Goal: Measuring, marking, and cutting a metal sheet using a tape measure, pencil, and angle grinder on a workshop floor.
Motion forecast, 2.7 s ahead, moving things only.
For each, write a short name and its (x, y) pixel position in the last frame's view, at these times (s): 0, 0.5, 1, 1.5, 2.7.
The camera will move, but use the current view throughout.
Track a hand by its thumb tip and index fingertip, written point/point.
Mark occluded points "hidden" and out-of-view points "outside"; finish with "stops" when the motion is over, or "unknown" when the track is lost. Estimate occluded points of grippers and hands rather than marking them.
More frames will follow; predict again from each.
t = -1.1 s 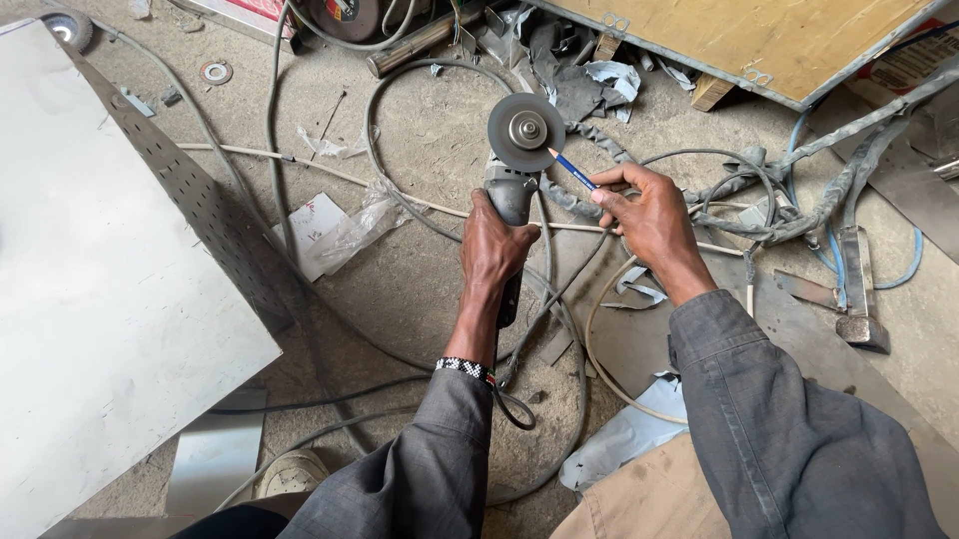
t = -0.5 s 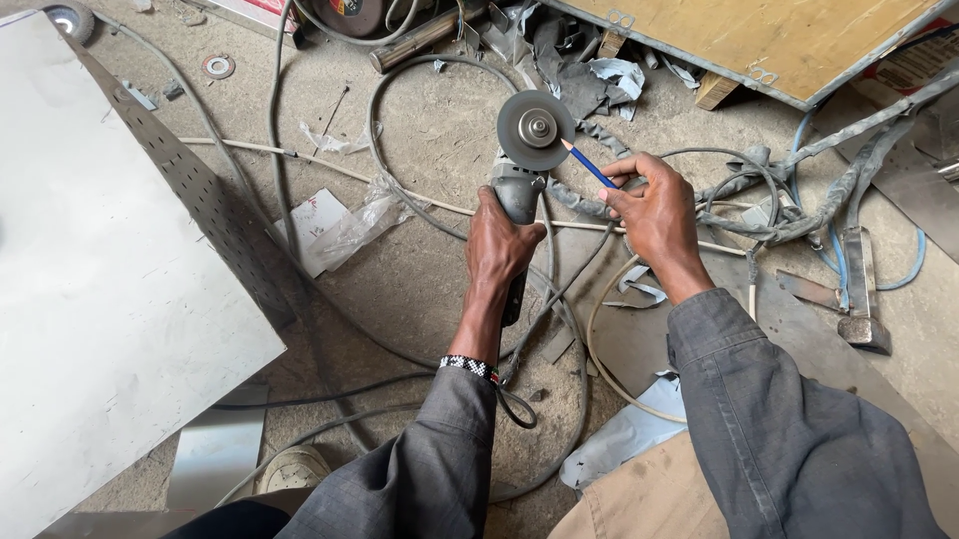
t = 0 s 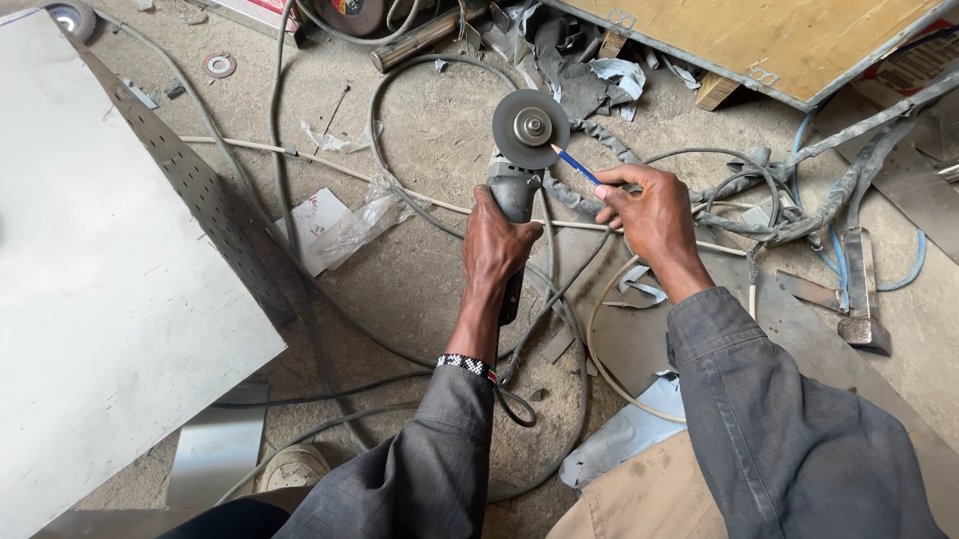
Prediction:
grey and black angle grinder: (514, 190) (510, 194) (496, 207) (453, 193) (651, 300)
blue pencil: (593, 181) (600, 176) (597, 202) (520, 234) (940, 225)
left hand: (536, 232)/(495, 198) (532, 235)/(498, 207) (529, 233)/(501, 214) (492, 196)/(470, 204) (666, 332)/(631, 304)
right hand: (599, 191)/(594, 179) (613, 181)/(598, 173) (571, 230)/(585, 230) (534, 300)/(539, 273) (879, 234)/(905, 243)

